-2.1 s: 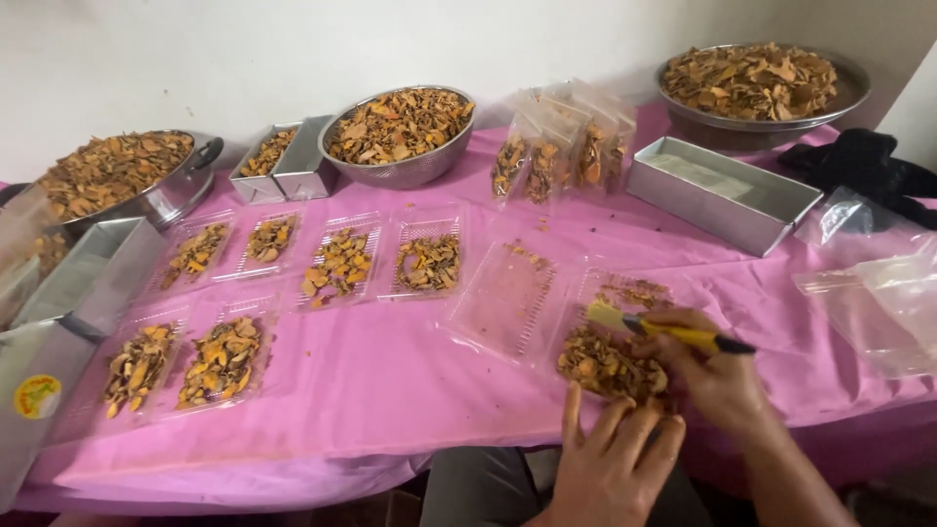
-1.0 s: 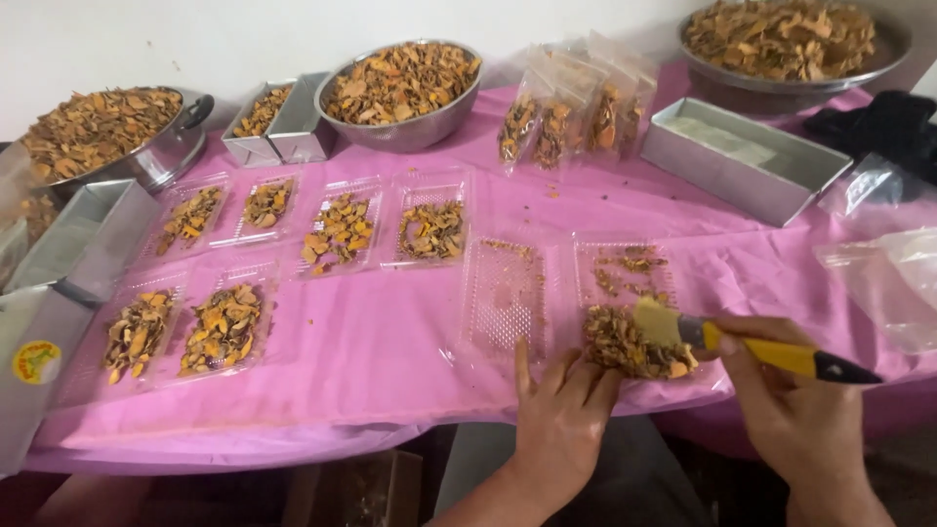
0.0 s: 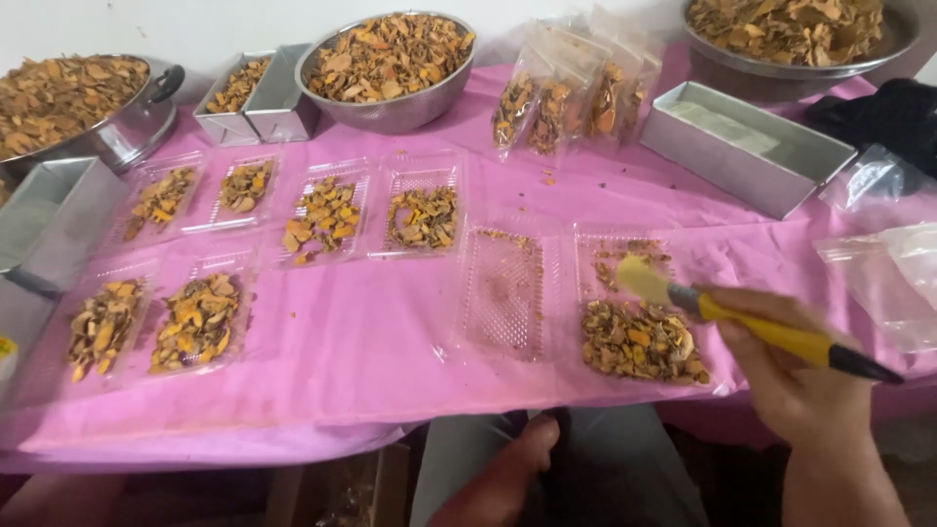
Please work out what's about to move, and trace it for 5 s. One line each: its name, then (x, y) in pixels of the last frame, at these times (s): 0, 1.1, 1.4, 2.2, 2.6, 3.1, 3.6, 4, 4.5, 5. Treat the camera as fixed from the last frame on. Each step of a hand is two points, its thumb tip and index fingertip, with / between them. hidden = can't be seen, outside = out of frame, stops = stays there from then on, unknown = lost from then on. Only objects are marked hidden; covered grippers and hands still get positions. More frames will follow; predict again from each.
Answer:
yellow-handled brush: (754, 322) (685, 245) (681, 263) (661, 241) (636, 262) (661, 236) (676, 230) (688, 258) (665, 242) (664, 257)
left hand: (552, 468)/(556, 423) (632, 483)/(619, 496) (611, 412)/(620, 381) (602, 385)/(613, 375) (606, 384)/(618, 378) (607, 380)/(613, 373) (610, 382)/(614, 375) stops
right hand: (725, 328)/(718, 295) (673, 258)/(656, 238) (667, 278)/(652, 265) (649, 264)/(634, 261) (635, 274)/(616, 266) (644, 246)/(630, 251) (668, 239)/(665, 251) (677, 264)/(675, 276) (653, 255)/(642, 258) (658, 266)/(642, 264)

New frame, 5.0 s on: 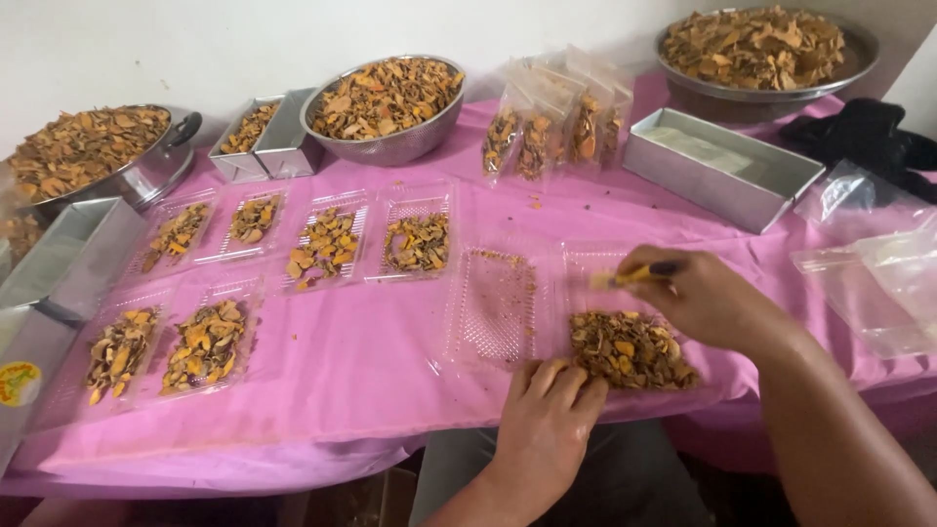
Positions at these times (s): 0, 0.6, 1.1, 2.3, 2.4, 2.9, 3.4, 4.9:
yellow-handled brush: (637, 274) (674, 278) (682, 250) (535, 330) (545, 322) (515, 330) (526, 329) (533, 323)
open clear clamshell tray with dried slices: (565, 318) (567, 316) (566, 314) (575, 324) (585, 318) (604, 270) stops
large clear plastic bag: (874, 278) (874, 278) (874, 278) (874, 278) (874, 278) (874, 278) (874, 278) outside
left hand: (589, 401)/(597, 387) (588, 398)/(596, 386) (585, 398)/(597, 384) (593, 419)/(605, 410) (593, 421)/(609, 412) (624, 485)/(601, 467) (565, 421)/(556, 394) (505, 221)/(535, 194)
right hand: (632, 283)/(618, 281) (658, 289)/(656, 301) (663, 265)/(653, 257) (554, 353)/(509, 324) (577, 346)/(517, 314) (519, 345)/(501, 322) (540, 351)/(513, 316) outside

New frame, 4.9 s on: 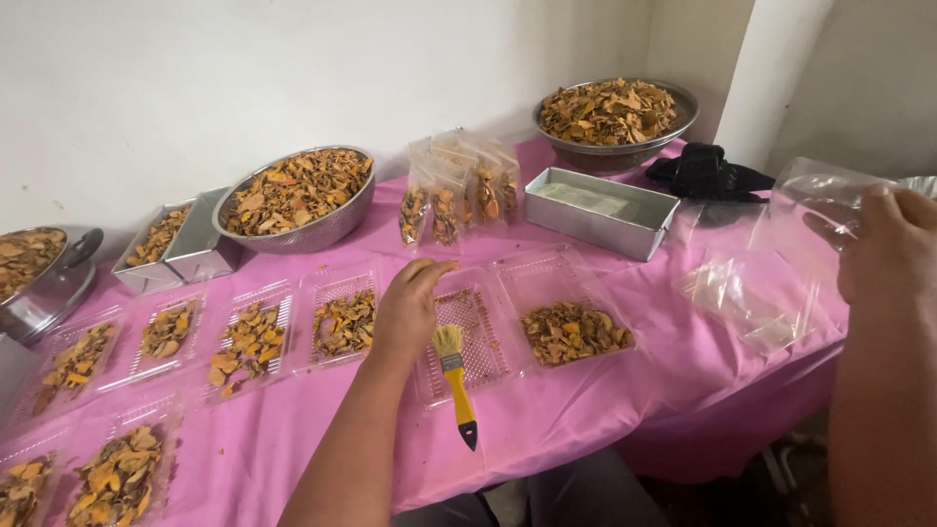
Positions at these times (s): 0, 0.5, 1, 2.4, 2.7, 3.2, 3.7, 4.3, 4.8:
large clear plastic bag: (783, 261) (763, 255) (747, 229) (716, 265) stops
small clear zip bag: (586, 199) (586, 199) (586, 199) (505, 247) (499, 254) (441, 263) (460, 232) (473, 260) (477, 254)
left hand: (429, 292)/(451, 263) (436, 286)/(450, 260) (452, 275)/(448, 241) (516, 292)/(479, 194) (517, 305)/(492, 215) (500, 268)/(416, 188) (517, 304)/(421, 209) (511, 305)/(458, 201) (509, 282)/(456, 203)
right hand: (873, 188)/(858, 191) (856, 184)/(837, 181) (806, 162)/(801, 145) (516, 238)/(506, 207) (510, 240)/(497, 217) (484, 274)/(473, 248) (509, 224)/(522, 223) (475, 245)/(484, 241) (492, 234)/(490, 241)

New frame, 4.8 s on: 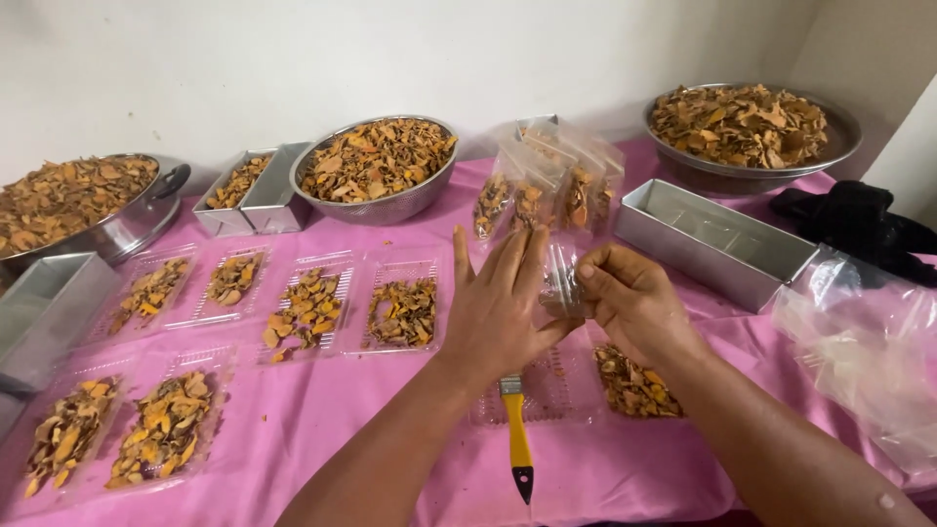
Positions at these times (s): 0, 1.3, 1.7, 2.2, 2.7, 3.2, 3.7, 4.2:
open clear clamshell tray with dried slices: (586, 369) (586, 369) (586, 369) (586, 369) (579, 360) (542, 372) (537, 377) (550, 384)
small clear zip bag: (553, 278) (568, 287) (573, 295) (559, 291) (498, 244) (488, 240) (502, 255) (550, 289)
left hand: (587, 321)/(546, 222) (571, 344)/(543, 227) (577, 367)/(569, 250) (574, 330)/(554, 252) (518, 273)/(473, 203) (514, 268)/(465, 200) (525, 297)/(491, 208) (565, 335)/(548, 242)
right hand: (579, 263)/(574, 270) (586, 291)/(573, 274) (570, 314)/(554, 289) (594, 297)/(578, 272) (527, 459)/(488, 424) (493, 460)/(445, 452) (506, 479)/(462, 451) (626, 443)/(595, 405)

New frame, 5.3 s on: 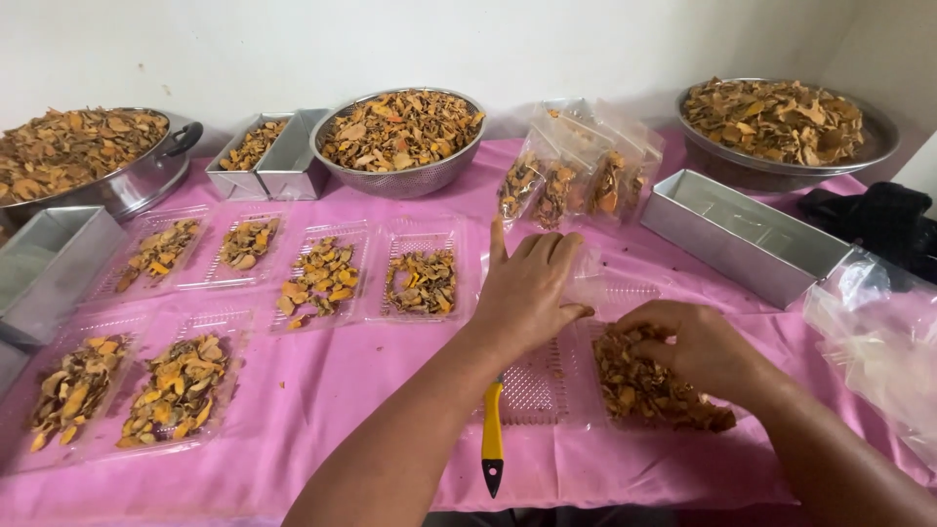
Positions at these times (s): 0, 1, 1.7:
small clear zip bag: (586, 281) (601, 288) (617, 317)
left hand: (580, 313)/(577, 239) (634, 342)/(602, 254) (646, 362)/(646, 282)
right hand: (638, 340)/(616, 326) (629, 284)/(618, 270) (632, 362)/(616, 343)

